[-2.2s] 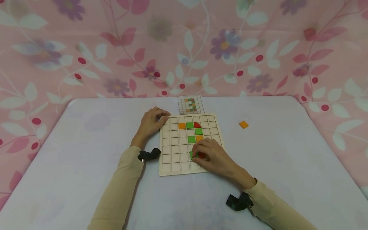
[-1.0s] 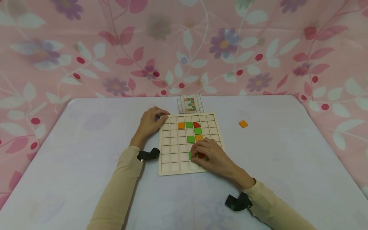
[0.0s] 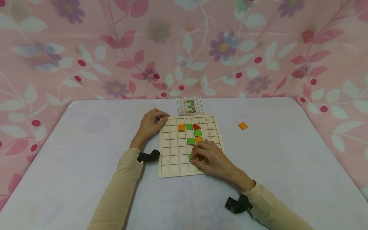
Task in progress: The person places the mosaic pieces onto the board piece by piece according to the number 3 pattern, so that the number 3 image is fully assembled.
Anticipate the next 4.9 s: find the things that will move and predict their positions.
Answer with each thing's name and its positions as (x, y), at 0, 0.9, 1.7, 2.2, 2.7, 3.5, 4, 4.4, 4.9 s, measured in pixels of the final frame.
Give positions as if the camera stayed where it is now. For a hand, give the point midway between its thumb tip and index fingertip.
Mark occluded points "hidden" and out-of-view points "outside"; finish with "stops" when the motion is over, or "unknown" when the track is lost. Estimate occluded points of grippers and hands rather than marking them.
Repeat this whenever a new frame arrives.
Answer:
right hand: (191, 163) (198, 150) (216, 134) (229, 128) (235, 127) (241, 127) stops

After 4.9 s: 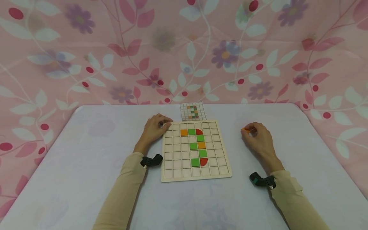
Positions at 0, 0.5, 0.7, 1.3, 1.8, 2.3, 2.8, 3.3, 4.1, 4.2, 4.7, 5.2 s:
orange square mosaic tile: (245, 130) (240, 130) (236, 130) (228, 133) (219, 137) (215, 139) (209, 143) (203, 146) (195, 151) (194, 152) (190, 156) (187, 159)
right hand: (244, 131) (240, 131) (236, 132) (227, 134) (219, 139) (213, 142) (207, 146) (201, 150) (192, 153) (191, 154) (187, 157) (185, 161)

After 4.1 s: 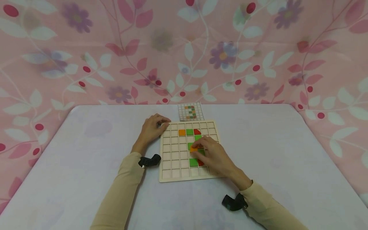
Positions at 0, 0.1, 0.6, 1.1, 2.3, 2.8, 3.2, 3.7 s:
orange square mosaic tile: (194, 150) (193, 151) (189, 155) (186, 158) (184, 163) stops
right hand: (190, 153) (189, 153) (185, 157) (183, 161) (181, 164) stops

